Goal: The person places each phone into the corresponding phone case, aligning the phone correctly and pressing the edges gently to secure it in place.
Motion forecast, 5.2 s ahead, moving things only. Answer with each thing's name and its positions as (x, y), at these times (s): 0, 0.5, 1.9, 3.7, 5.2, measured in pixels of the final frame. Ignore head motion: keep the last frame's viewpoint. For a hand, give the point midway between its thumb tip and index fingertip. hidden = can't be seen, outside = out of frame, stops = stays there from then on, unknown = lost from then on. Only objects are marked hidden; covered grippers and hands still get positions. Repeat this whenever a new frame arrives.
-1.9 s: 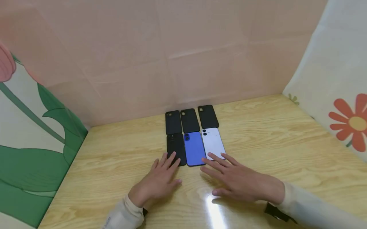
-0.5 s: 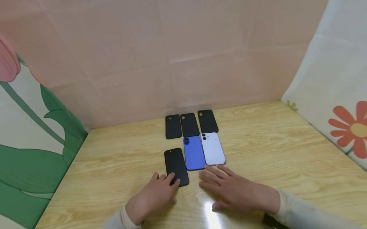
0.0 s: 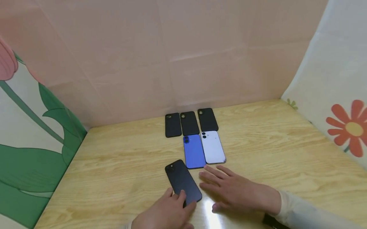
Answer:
black phone: (183, 182) (193, 187) (198, 188) (205, 178) (199, 160)
left hand: (205, 218) (222, 228) (197, 184) (202, 173) (195, 160)
right hand: (214, 196) (215, 190) (218, 194) (222, 159) (218, 145)

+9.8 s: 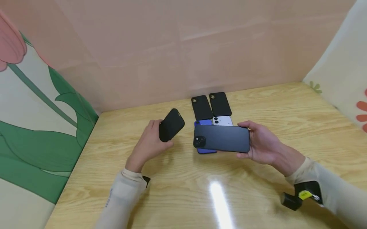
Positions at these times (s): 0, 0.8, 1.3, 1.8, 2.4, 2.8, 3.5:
black phone: (221, 139) hidden hidden hidden (202, 123) (203, 124) hidden
black phone case: (171, 125) (217, 150) (216, 148) (213, 133) (202, 123) (203, 124) hidden
left hand: (180, 135) (217, 149) (218, 149) (204, 130) stops
right hand: (243, 127) (236, 135) (235, 133) (228, 130) (230, 111) (230, 135) unknown

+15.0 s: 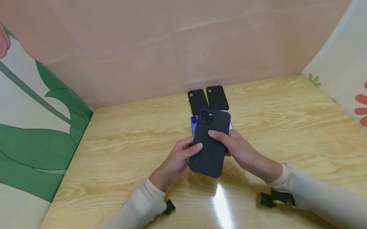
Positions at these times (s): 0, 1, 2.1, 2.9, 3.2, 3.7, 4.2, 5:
black phone: (210, 143) (176, 128) (172, 121) stops
black phone case: (210, 143) (176, 128) (172, 121) stops
blue phone: (194, 123) (194, 123) (194, 123) (212, 131) (220, 132) (236, 166) (238, 174) (221, 163)
left hand: (215, 143) (184, 131) (183, 125) (213, 143) (216, 152) (229, 181) (237, 184) (203, 160)
right hand: (217, 136) (218, 146) (214, 158) (215, 154) (215, 156) (215, 158) (216, 160) (221, 170)

